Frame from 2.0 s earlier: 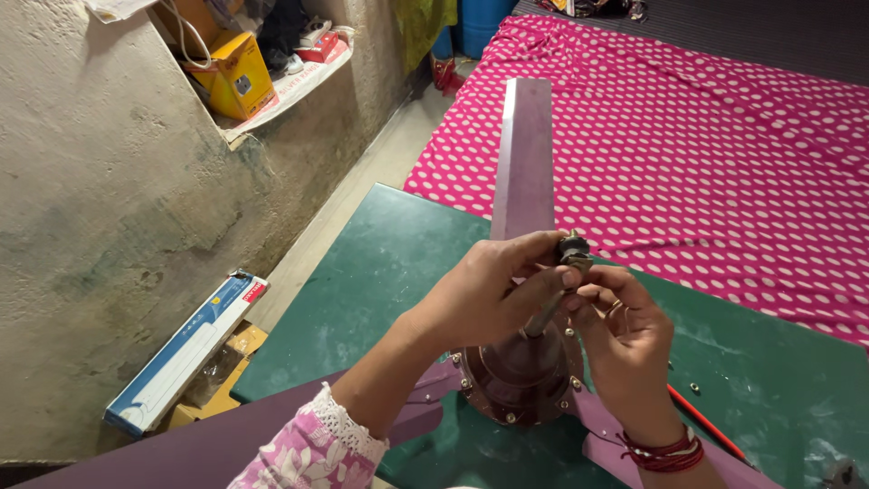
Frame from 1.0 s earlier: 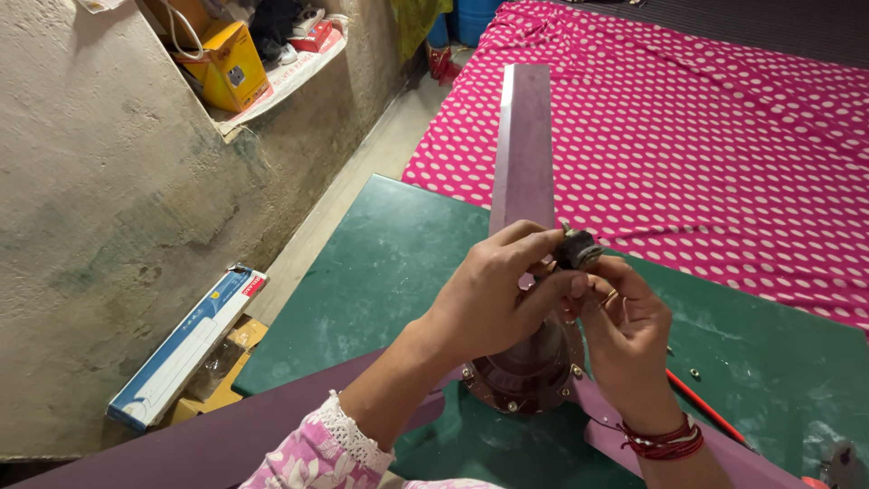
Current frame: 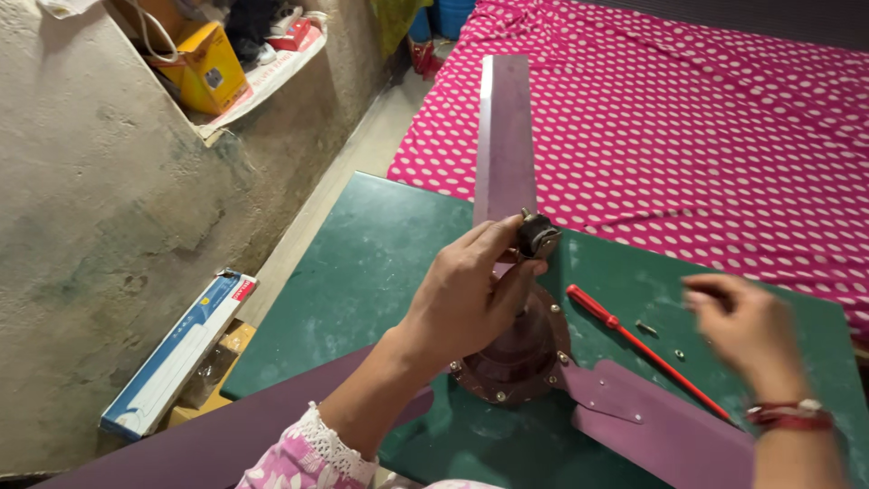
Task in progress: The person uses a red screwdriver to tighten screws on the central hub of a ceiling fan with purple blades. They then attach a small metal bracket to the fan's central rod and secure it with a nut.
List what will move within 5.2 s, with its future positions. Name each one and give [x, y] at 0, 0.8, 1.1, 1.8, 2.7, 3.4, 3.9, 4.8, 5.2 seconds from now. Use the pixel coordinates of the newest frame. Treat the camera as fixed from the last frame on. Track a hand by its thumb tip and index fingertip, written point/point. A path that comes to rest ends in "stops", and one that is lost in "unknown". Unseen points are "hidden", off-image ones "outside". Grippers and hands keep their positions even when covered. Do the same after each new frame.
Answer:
metal shackle bracket with black rubber roller: [538, 236] [553, 239] [561, 252] [547, 255] [567, 256] [569, 262] [553, 254] [542, 249] [555, 248]
small metal bolt: [646, 329] [654, 265] [590, 297] [503, 312] [480, 280] [494, 275] [514, 284] [499, 269] [516, 266]
left hand: [537, 268]/[530, 216] [549, 272]/[554, 230] [554, 284]/[560, 239] [536, 281]/[545, 253] [544, 275]/[554, 254] [544, 282]/[567, 246] [537, 268]/[563, 252] [524, 246]/[555, 242] [546, 278]/[558, 235]
right hand: [693, 297]/[688, 285] [639, 271]/[644, 267] [607, 292]/[612, 277] [561, 294]/[580, 305] [580, 286]/[597, 292] [588, 297]/[588, 303] [575, 302]/[584, 305] [553, 292]/[564, 296] [563, 290]/[571, 293]

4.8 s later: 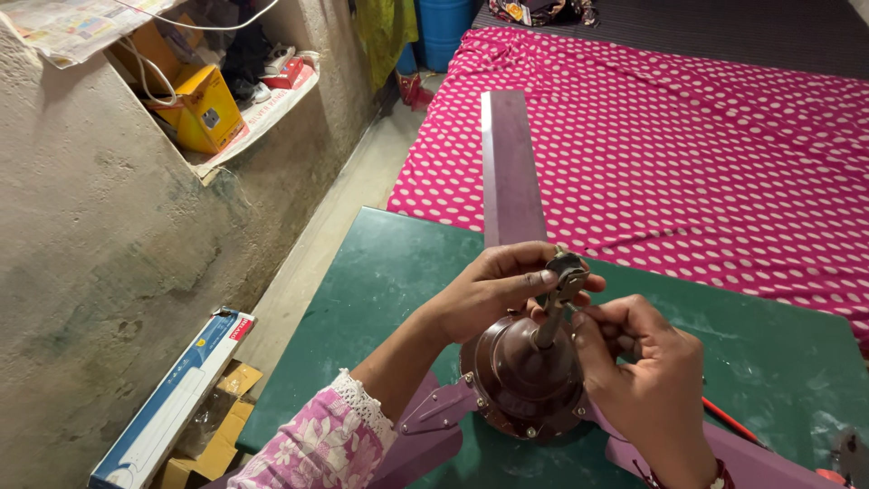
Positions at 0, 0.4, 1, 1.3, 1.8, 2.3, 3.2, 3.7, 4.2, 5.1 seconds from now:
metal shackle bracket with black rubber roller: [568, 274] [580, 273] [577, 259] [580, 262] [588, 267] [584, 265] [586, 266] [588, 266] [573, 274] [559, 268]
left hand: [550, 273]/[579, 267] [575, 304]/[581, 260] [575, 278]/[581, 258] [578, 282]/[585, 260] [578, 288]/[585, 263] [572, 280]/[583, 261] [568, 298]/[583, 264] [576, 300]/[576, 258] [539, 268]/[560, 264] [537, 260]/[548, 254]
right hand: [580, 317]/[592, 321] [589, 314]/[598, 317] [585, 315]/[596, 317] [577, 309]/[593, 313] [585, 296]/[605, 291] [590, 307]/[591, 298] [587, 302]/[593, 275] [580, 300]/[590, 270] [548, 289]/[591, 280] [560, 299]/[581, 281]

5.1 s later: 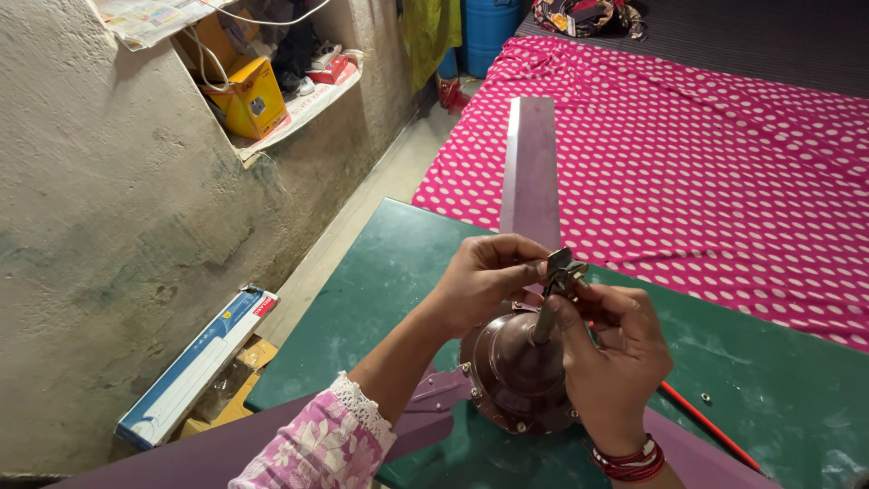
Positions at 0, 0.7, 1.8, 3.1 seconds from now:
metal shackle bracket with black rubber roller: [563, 273] [570, 274] [601, 290] [587, 290]
small metal nut: [706, 398] [706, 398] hidden [598, 310]
left hand: [543, 263]/[555, 259] [548, 270]/[559, 267] [599, 320]/[592, 274] [580, 318]/[591, 267]
right hand: [561, 303]/[583, 287] [558, 299]/[586, 291] [696, 391]/[698, 383] [593, 325]/[619, 316]

